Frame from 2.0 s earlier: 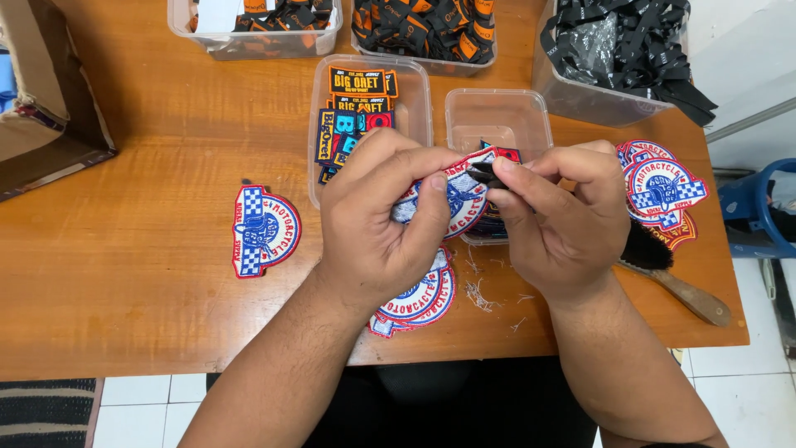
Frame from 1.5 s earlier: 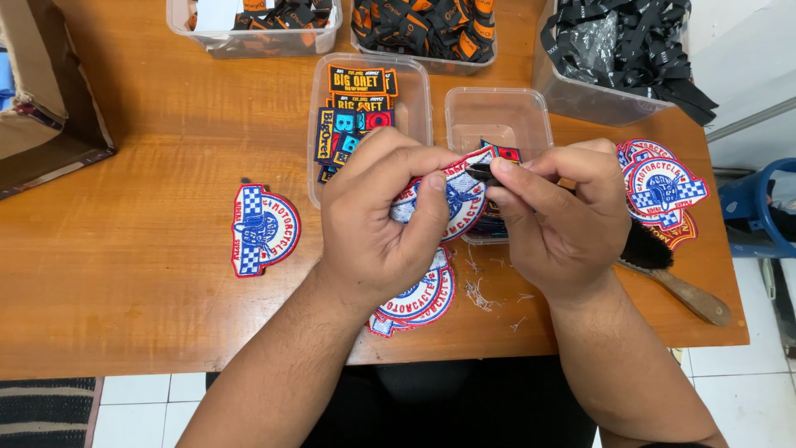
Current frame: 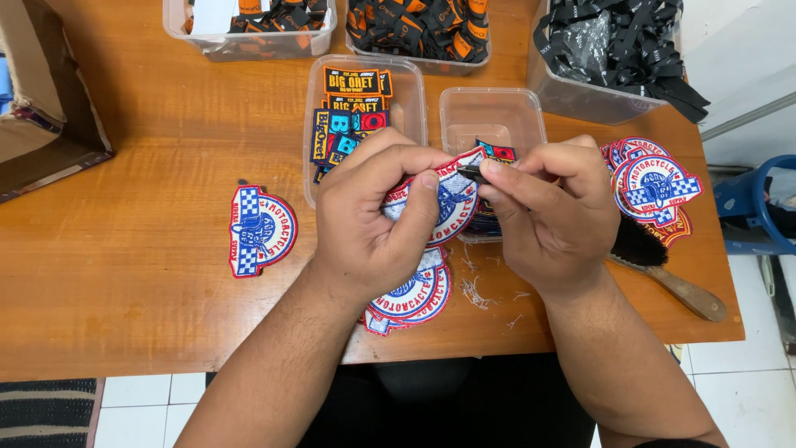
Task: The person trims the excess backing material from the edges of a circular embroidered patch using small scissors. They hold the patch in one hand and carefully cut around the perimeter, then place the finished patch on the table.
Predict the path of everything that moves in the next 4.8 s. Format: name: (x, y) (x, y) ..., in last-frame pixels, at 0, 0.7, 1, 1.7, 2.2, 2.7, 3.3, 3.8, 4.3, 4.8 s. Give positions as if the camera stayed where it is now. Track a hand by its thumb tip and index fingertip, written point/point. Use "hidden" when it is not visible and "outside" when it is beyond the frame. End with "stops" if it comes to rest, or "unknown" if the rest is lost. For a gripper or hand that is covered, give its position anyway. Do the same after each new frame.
red, white and blue motorcycle patch: (444, 200) (448, 203) (460, 205) (465, 200) (444, 202) (461, 203) (473, 193) (473, 206) (471, 205) (478, 202)
small black thread snips: (478, 175) (539, 156) (541, 178) (555, 179) (527, 198) (527, 195) (560, 191) (550, 189) (551, 189) (573, 168)
left hand: (430, 170)/(454, 164) (432, 170)/(455, 166) (455, 180)/(475, 171) (448, 166)/(465, 160) (479, 181)/(485, 164) (487, 193)/(497, 177) (452, 164)/(461, 162) (474, 179)/(484, 177) (470, 176)/(479, 174) (465, 173)/(471, 175)
right hand: (488, 181)/(489, 170) (536, 166)/(543, 124) (470, 207)/(503, 145) (517, 175)/(529, 131) (481, 171)/(495, 162) (509, 193)/(506, 192) (523, 176)/(527, 145) (514, 164)/(500, 182) (485, 188)/(501, 168) (535, 158)/(524, 130)

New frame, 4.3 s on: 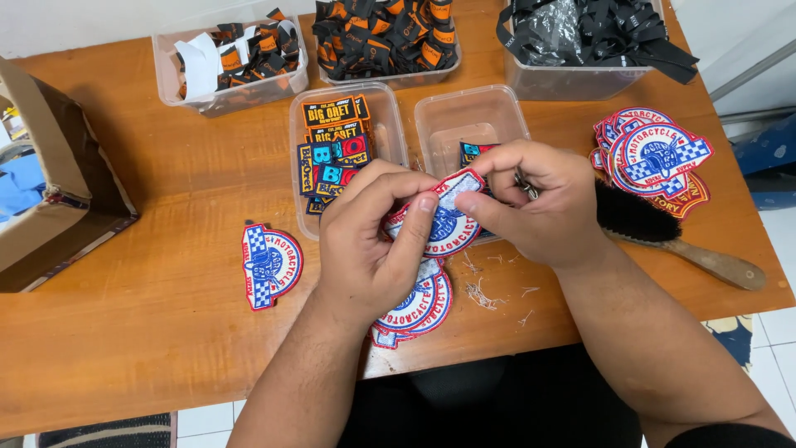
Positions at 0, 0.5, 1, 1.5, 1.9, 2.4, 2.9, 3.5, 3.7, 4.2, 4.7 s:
red, white and blue motorcycle patch: (443, 218) (440, 217) (421, 213) (422, 213) (421, 218) (421, 224) (421, 226) stops
small black thread snips: (526, 187) (541, 164) (523, 201) (480, 193) (465, 190) (461, 193) (459, 193) (459, 193) (460, 192) (468, 194) (460, 194)
left hand: (427, 194)/(439, 189) (421, 193)/(431, 192) (440, 204)/(441, 200) (412, 185)/(415, 173) (411, 187)/(416, 184) (413, 190)/(418, 188) (413, 192)/(419, 192) (416, 192)/(421, 193) (418, 191)/(421, 194) (416, 190)/(421, 191) (424, 194)/(429, 196)
right hand: (461, 196)/(472, 175) (500, 161)/(486, 135) (462, 202)/(466, 172) (456, 204)/(471, 172) (455, 198)/(462, 175) (453, 199)/(460, 179) (452, 200)/(459, 180) (451, 200)/(458, 184) (450, 199)/(458, 186) (456, 201)/(465, 176) (457, 203)/(462, 181)

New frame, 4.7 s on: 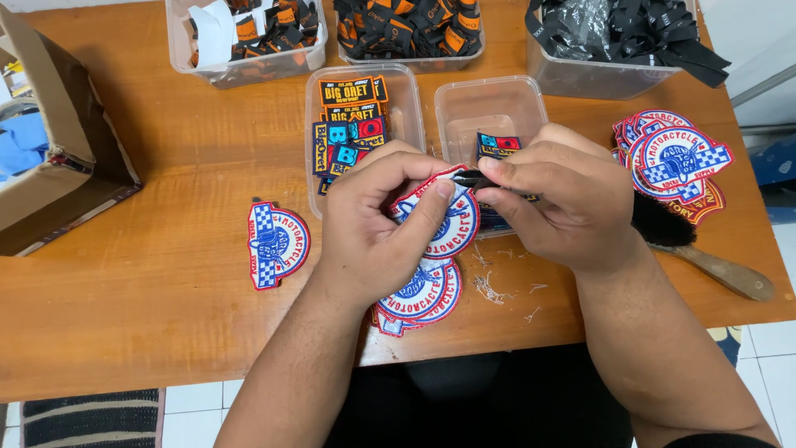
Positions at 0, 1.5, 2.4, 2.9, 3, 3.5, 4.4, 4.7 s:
red, white and blue motorcycle patch: (449, 217) (449, 216) (449, 202) (448, 200) (448, 201) (447, 202) stops
small black thread snips: (485, 183) (484, 182) (509, 173) (504, 173) (504, 173) (500, 175) stops
left hand: (451, 179)/(455, 181) (453, 181)/(462, 177) (444, 172)/(450, 164) stops
right hand: (481, 192)/(488, 169) (481, 194)/(489, 167) (493, 184)/(505, 159) stops

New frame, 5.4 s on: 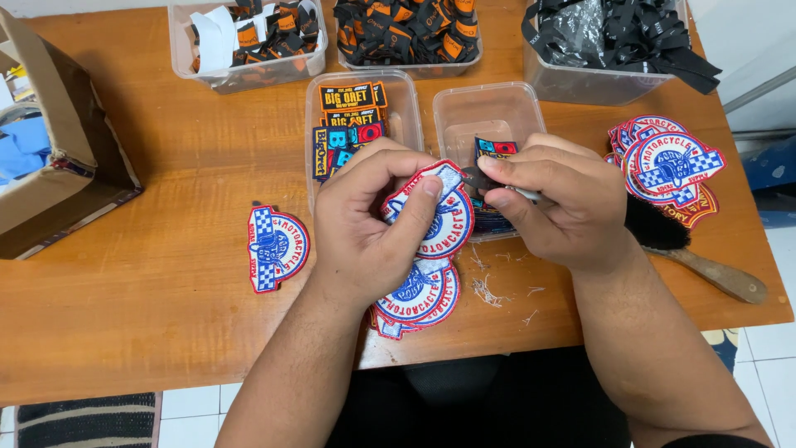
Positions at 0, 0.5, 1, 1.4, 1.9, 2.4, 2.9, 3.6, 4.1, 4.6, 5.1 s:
red, white and blue motorcycle patch: (439, 214) (439, 210) (443, 209) (439, 209) (437, 207) (445, 206) (448, 210) (447, 213) (455, 149) (481, 146) (428, 169)
small black thread snips: (498, 187) (490, 183) (488, 182) (486, 179) (489, 176) (493, 177) (492, 179) (495, 178) (559, 139) (576, 128) (563, 150)
left hand: (436, 176)/(440, 172) (433, 174)/(438, 173) (435, 175)/(439, 174) (434, 173)/(441, 172) (432, 172)/(439, 167) (438, 178)/(444, 170) (444, 183)/(452, 172) (441, 179)/(448, 174) (431, 182)/(443, 196) (444, 191)/(472, 220) (413, 196)/(421, 184)
right hand: (491, 195)/(486, 166) (484, 192)/(489, 167) (482, 190)/(490, 167) (479, 190)/(488, 169) (488, 185)/(493, 166) (489, 187)/(497, 165) (487, 188)/(495, 165) (490, 188)/(500, 167) (546, 170)/(499, 150) (527, 144)/(522, 154) (530, 148)/(500, 141)

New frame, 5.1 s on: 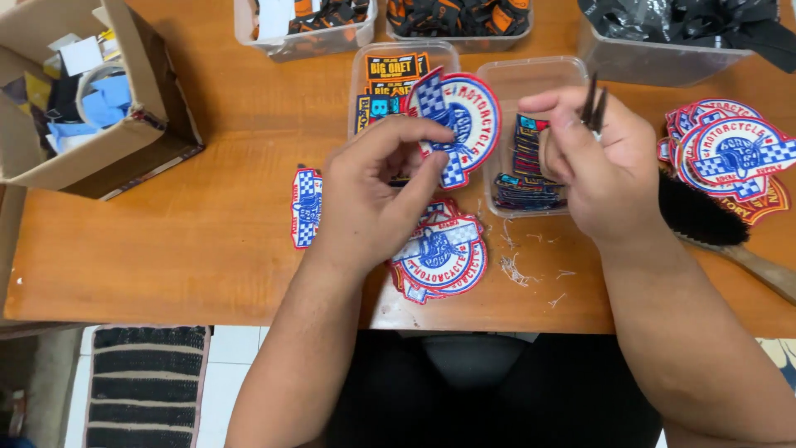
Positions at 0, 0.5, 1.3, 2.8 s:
red, white and blue motorcycle patch: (455, 126) (360, 195) (304, 220) (304, 220)
small black thread snips: (593, 112) (653, 137) (658, 121) (514, 265)
left hand: (439, 154)/(447, 142) (376, 215)/(361, 193) outside (439, 297)/(412, 263)
right hand: (559, 109)/(529, 104) (623, 126)/(585, 125) (627, 103)/(607, 127) (451, 269)/(497, 280)

